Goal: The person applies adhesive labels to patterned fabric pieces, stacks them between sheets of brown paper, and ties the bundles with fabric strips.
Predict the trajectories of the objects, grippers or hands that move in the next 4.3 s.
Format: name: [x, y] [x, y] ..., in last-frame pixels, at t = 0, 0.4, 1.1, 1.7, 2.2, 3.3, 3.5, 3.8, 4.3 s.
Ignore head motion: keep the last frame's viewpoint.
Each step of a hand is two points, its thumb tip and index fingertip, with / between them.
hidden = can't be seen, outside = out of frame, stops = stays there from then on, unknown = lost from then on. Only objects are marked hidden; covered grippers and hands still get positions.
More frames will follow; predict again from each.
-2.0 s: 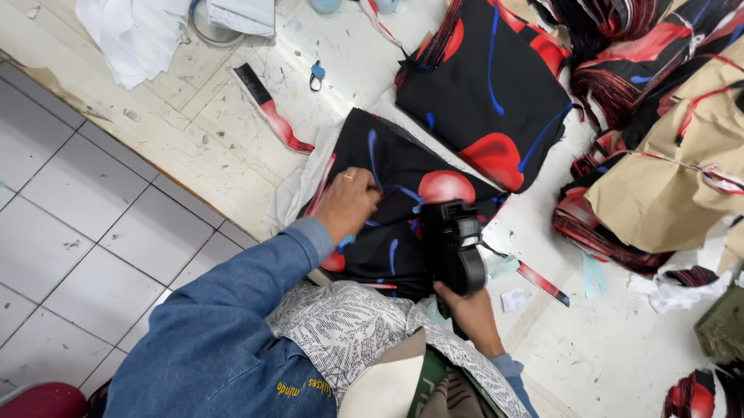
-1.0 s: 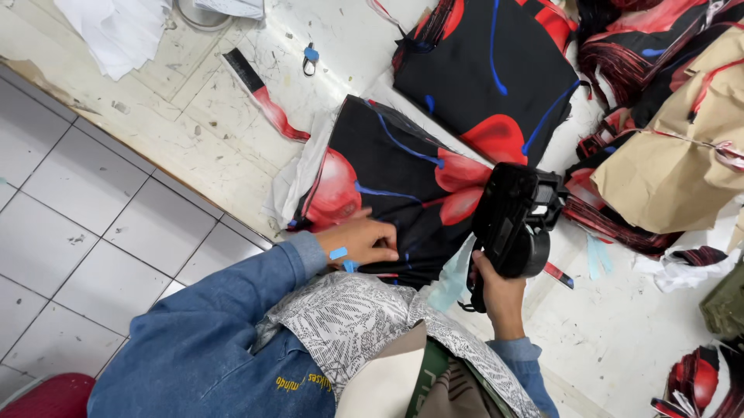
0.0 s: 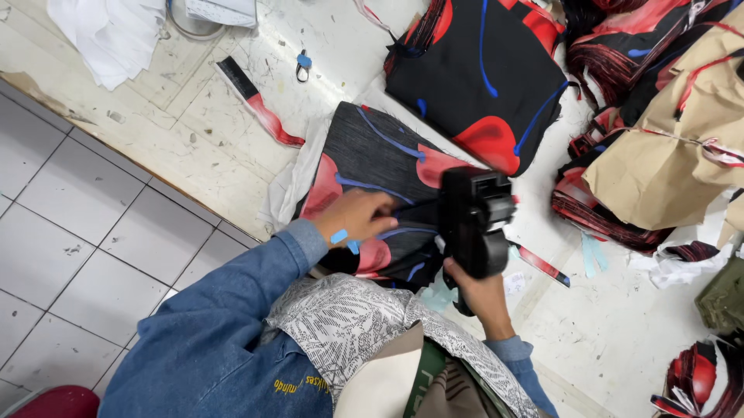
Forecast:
black label gun: [474, 223] [506, 220] [460, 235] [514, 222] [519, 224] [451, 303] [435, 314] [430, 337] [605, 388]
stack of black cherry-print fabric: [428, 157] [428, 159] [434, 158] [432, 157] [429, 160] [448, 173] [453, 152] [449, 148] [466, 143]
white sheet: [291, 176] [291, 176] [291, 176] [291, 176] [291, 176] [291, 176] [291, 176] [291, 176] [417, 172]
left hand: [396, 224]/[391, 209] [402, 250]/[398, 242] [375, 188]/[370, 187] [402, 262]/[401, 252] [403, 250]/[397, 238] [403, 275]/[412, 252] [393, 269]/[405, 242] [388, 265]/[401, 240] [392, 184]/[382, 131]
right hand: [444, 261]/[458, 257] [462, 253]/[468, 258] [432, 276]/[445, 274] [474, 256]/[477, 262] [475, 258]/[479, 263] [415, 330]/[426, 330] [430, 352]/[437, 360] [429, 386]/[432, 387] [573, 392]/[567, 399]

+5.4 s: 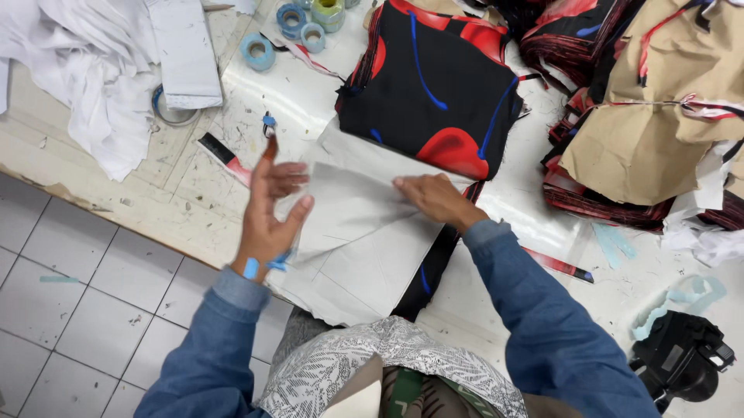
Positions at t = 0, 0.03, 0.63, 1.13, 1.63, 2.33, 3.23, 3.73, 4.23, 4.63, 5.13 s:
stack of black cherry-print fabric: [424, 134] [424, 134] [426, 112] [428, 112] [426, 109] [390, 184] [398, 183] stops
white sheet: [360, 232] [361, 228] [386, 196] [386, 196] [386, 196] hidden hidden hidden hidden hidden hidden
brown paper sheet: hidden hidden outside outside outside [417, 72] [401, 189] [399, 179] stops
wide red and black fabric strip: [228, 160] [228, 160] [228, 160] [228, 160] [228, 160] [228, 160] [228, 160] [228, 160] [228, 160] [228, 160] [267, 200]
left hand: [319, 202]/[284, 149] [303, 176]/[256, 122] [357, 214]/[335, 157] [354, 214]/[336, 175] [344, 166]/[302, 121] [377, 137]/[350, 76] [414, 174]/[423, 122] [401, 195]/[403, 156] [405, 191]/[412, 146] [397, 179]/[404, 147] [247, 186]/[235, 149]
right hand: [396, 185]/[399, 195] [391, 194]/[397, 214] [450, 29]/outside [430, 29]/[446, 41] [443, 52]/[436, 43] [380, 209]/[380, 189] [429, 295]/[413, 288] [472, 252]/[485, 236] [447, 198]/[464, 200] [443, 206]/[464, 200] [497, 277]/[490, 270]

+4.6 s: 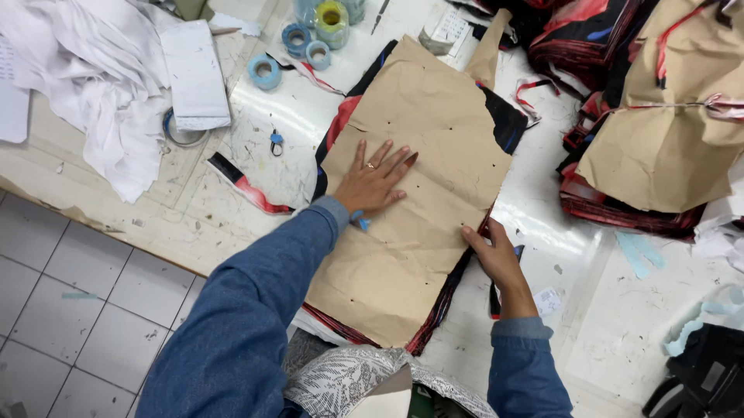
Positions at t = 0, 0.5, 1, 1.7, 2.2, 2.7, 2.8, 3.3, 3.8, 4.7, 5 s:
brown paper sheet: [409, 192] [409, 192] [409, 192] [409, 192] [409, 192] [409, 192] [409, 192] [413, 185] [434, 170] [444, 167] [444, 167]
wide red and black fabric strip: [246, 188] [277, 218] [382, 235] [373, 266] [399, 264] [389, 251] [380, 252] [395, 234] [432, 268] [458, 263] [453, 271]
left hand: [407, 194]/[413, 161] [258, 205]/[246, 169] [391, 226]/[367, 174] [406, 265]/[422, 254] [396, 247]/[401, 244] [387, 235]/[426, 240] [368, 236]/[414, 234] [389, 192]/[420, 115] [514, 232]/[500, 267] [439, 239]/[460, 197] [421, 248]/[478, 232]
right hand: [455, 221]/[477, 213] [515, 293]/[507, 285] [462, 307]/[466, 318] [415, 258]/[412, 255] [426, 238]/[415, 232] [420, 239]/[421, 249] [420, 245]/[425, 256] [481, 211]/[470, 239] [418, 267]/[425, 275] [495, 250]/[485, 271] [457, 287]/[459, 291]

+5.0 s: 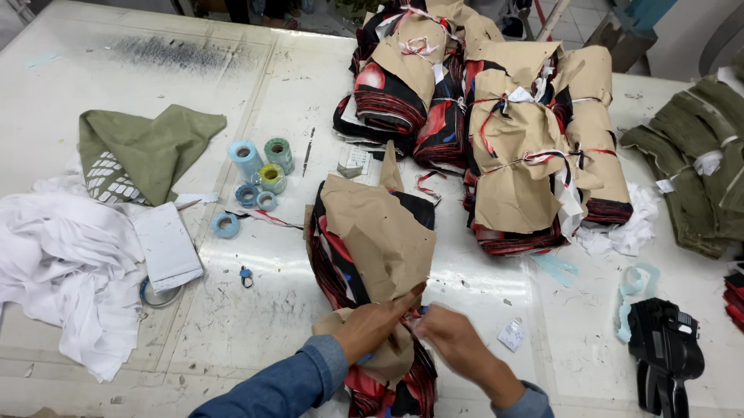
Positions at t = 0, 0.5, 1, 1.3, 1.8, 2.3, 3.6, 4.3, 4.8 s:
wide red and black fabric strip: [409, 318] [386, 332] [388, 331] [385, 334] [406, 335] stops
thin red, white and black fabric strip: [273, 218] [273, 218] [273, 218] [273, 218] [273, 218] [273, 218] [273, 218] [446, 218] [468, 307]
small white paper tag: [511, 336] [511, 336] [511, 336] [511, 336] [514, 336] [513, 329] [475, 327] [410, 313] [419, 312]
left hand: [387, 319]/[421, 287] [377, 314]/[385, 278] [384, 308]/[407, 299] [368, 317]/[398, 283] [420, 301]/[422, 270] [514, 326]/[497, 283] [480, 318]/[475, 268] [412, 303]/[382, 269] [425, 303]/[401, 270]
right hand: [416, 329]/[422, 335] [392, 323]/[400, 336] [389, 302]/[384, 298] [382, 308]/[388, 306] [510, 355]/[517, 326] [523, 334]/[526, 320] [482, 324]/[487, 318] [448, 232]/[451, 237] [489, 298]/[486, 290]

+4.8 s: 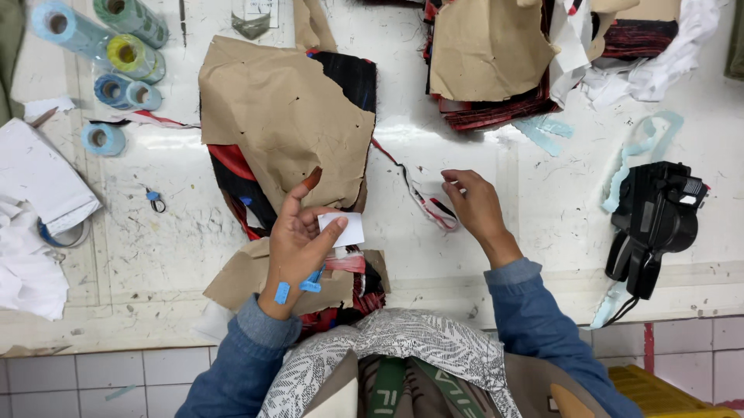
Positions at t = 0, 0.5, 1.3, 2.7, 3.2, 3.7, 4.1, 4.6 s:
thin red, white and black fabric strip: [421, 197] [414, 197] [362, 201] [280, 163] [434, 66] [360, 117] [286, 65] [227, 113]
small white paper tag: [342, 229] [350, 234] [349, 236] [279, 205] [406, 106] [345, 131] [266, 40] [295, 111]
left hand: [344, 222]/[313, 179] [345, 223]/[317, 182] [347, 225]/[317, 175] [245, 138]/[210, 90] [188, 144]/[162, 74] [74, 108]/[67, 68] [228, 63]/[200, 1] [233, 133]/[256, 123]
right hand: [445, 185]/[444, 174] [456, 189]/[461, 191] [358, 215]/[359, 214] [351, 170]/[352, 130] outside/[502, 9] [432, 44]/[438, 76] [267, 73]/[280, 92] [217, 118]/[218, 104]

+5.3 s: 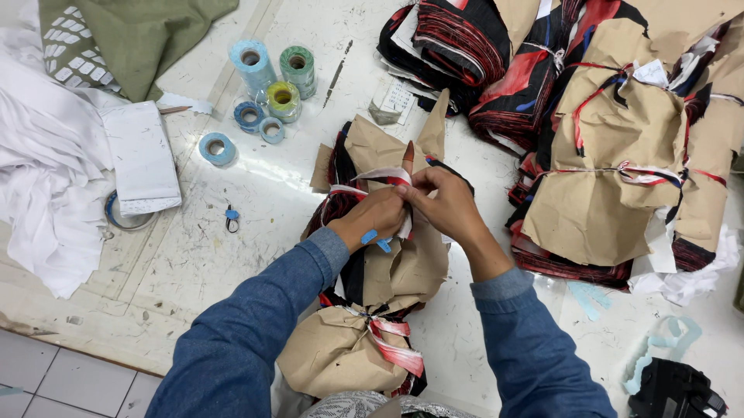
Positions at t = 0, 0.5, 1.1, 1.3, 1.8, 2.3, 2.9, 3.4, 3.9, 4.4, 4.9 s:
stack of black cherry-print fabric: [378, 258] [378, 258] [378, 258] [377, 252] [398, 265] [387, 257] [403, 260] stops
brown paper sheet: [401, 255] [401, 255] [401, 255] [405, 253] [424, 274] [413, 269] [453, 268] stops
thin red, white and black fabric strip: [386, 179] [399, 211] [412, 204] [398, 212] [438, 245] [422, 222] [458, 229] [470, 221] [450, 225] [464, 223] [425, 208]
small white paper tag: [443, 219] [438, 222] [424, 217] [420, 215] [447, 246] [448, 231] hidden hidden [469, 234] [469, 234] hidden
left hand: [406, 209]/[403, 206] [383, 195]/[413, 186] [375, 196]/[414, 180] [346, 189]/[354, 158] [380, 185]/[381, 173] [383, 172]/[387, 167] [492, 224]/[507, 211] [448, 234]/[469, 196] [437, 216]/[443, 172] [450, 226]/[470, 202] [430, 218]/[417, 160]
right hand: [397, 187]/[408, 186] [413, 216]/[411, 216] [427, 203]/[430, 210] [470, 231]/[472, 245] [542, 311]/[536, 322] [479, 220]/[474, 246] [446, 237]/[447, 247] [457, 229]/[455, 260] [518, 213]/[508, 241] [481, 220]/[484, 245] [432, 221]/[437, 210]

